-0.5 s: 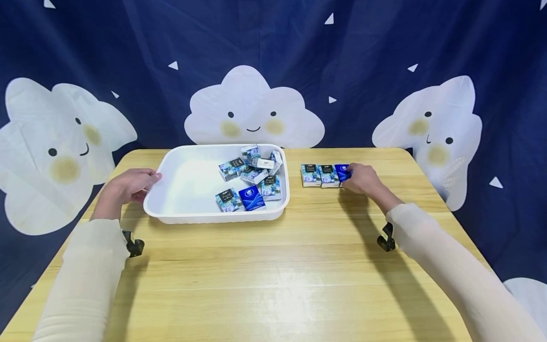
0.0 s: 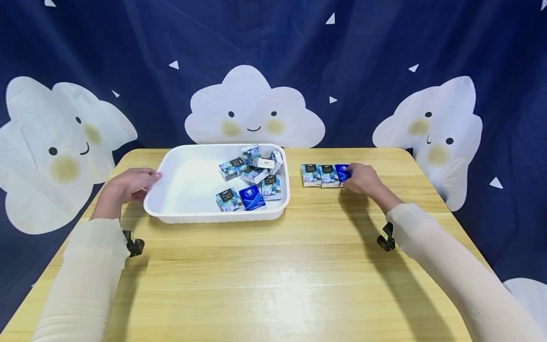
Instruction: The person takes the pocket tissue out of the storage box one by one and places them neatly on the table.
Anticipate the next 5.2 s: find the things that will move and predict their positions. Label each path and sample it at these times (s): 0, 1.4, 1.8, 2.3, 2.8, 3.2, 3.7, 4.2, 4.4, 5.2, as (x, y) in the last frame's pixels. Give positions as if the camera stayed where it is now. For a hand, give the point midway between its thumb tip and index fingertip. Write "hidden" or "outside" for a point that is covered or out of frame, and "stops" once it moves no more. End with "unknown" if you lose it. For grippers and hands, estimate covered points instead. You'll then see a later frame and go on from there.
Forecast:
right hand: (347, 176) (321, 162) (296, 169) (266, 173) (233, 189) (219, 195) (221, 204) stops

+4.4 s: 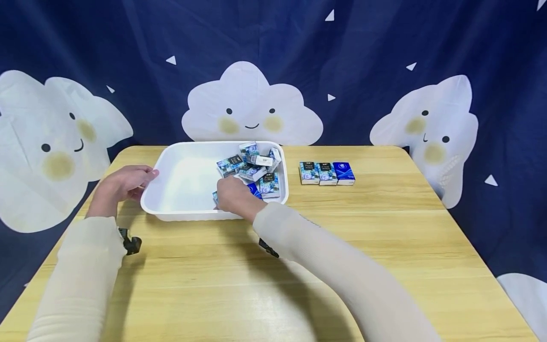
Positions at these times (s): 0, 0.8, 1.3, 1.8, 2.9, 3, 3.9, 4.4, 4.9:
light blue floral tissue pack: (220, 199) (219, 197) (220, 196) (224, 185) (277, 168) (282, 167) (345, 158) (367, 168) (367, 177)
right hand: (219, 204) (219, 202) (220, 200) (222, 191) (277, 169) (282, 168) (345, 158) (368, 168) (368, 175)

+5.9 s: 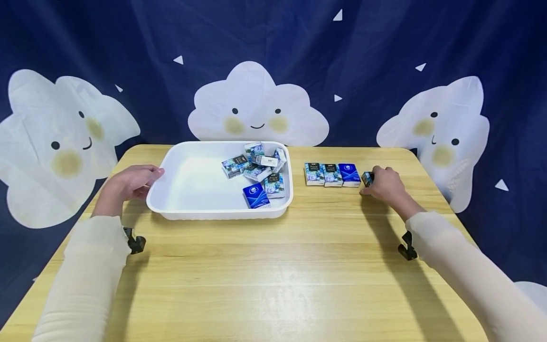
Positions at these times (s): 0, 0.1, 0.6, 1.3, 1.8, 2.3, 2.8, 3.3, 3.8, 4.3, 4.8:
right hand: (367, 184) (368, 183) (374, 181) (385, 174) (388, 179) (379, 176) (373, 172) (371, 172) (371, 166) (344, 156) (307, 150)

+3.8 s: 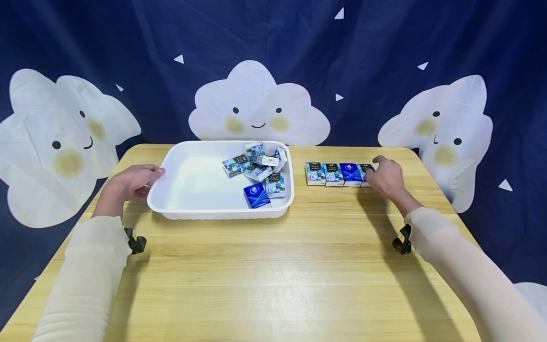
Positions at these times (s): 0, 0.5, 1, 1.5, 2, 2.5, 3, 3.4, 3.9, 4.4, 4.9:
light blue floral tissue pack: (268, 161) (268, 161) (268, 161) (268, 161) (264, 160) (263, 160) (264, 164) (264, 166) (265, 164) (283, 149) (315, 147)
right hand: (372, 165) (345, 156) (308, 150) (279, 153) (260, 157) (259, 164) (265, 164) (263, 166) (264, 162) (285, 152) (320, 152)

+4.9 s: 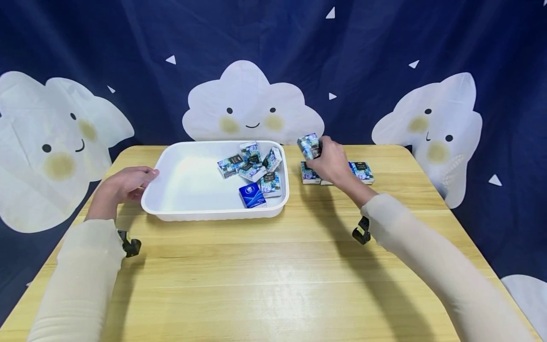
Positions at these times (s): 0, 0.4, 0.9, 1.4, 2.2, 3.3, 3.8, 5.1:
light blue floral tissue pack: (309, 146) (346, 147) (380, 154) (388, 171) (388, 181) stops
right hand: (314, 150) (351, 151) (384, 159) (394, 178) (394, 190) (396, 191) (397, 178) (395, 180)

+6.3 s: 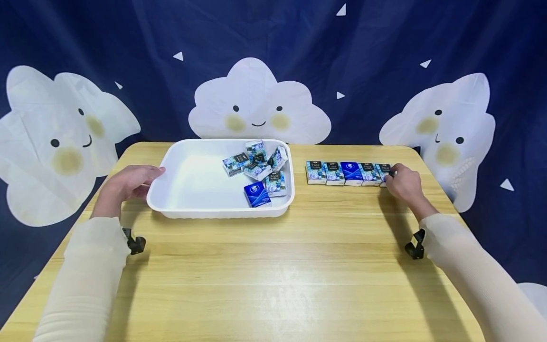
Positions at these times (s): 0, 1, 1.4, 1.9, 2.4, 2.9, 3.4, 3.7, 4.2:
right hand: (392, 173) (391, 173) (392, 171) (381, 163) (353, 160) (320, 161) (293, 166) (276, 170) (259, 183)

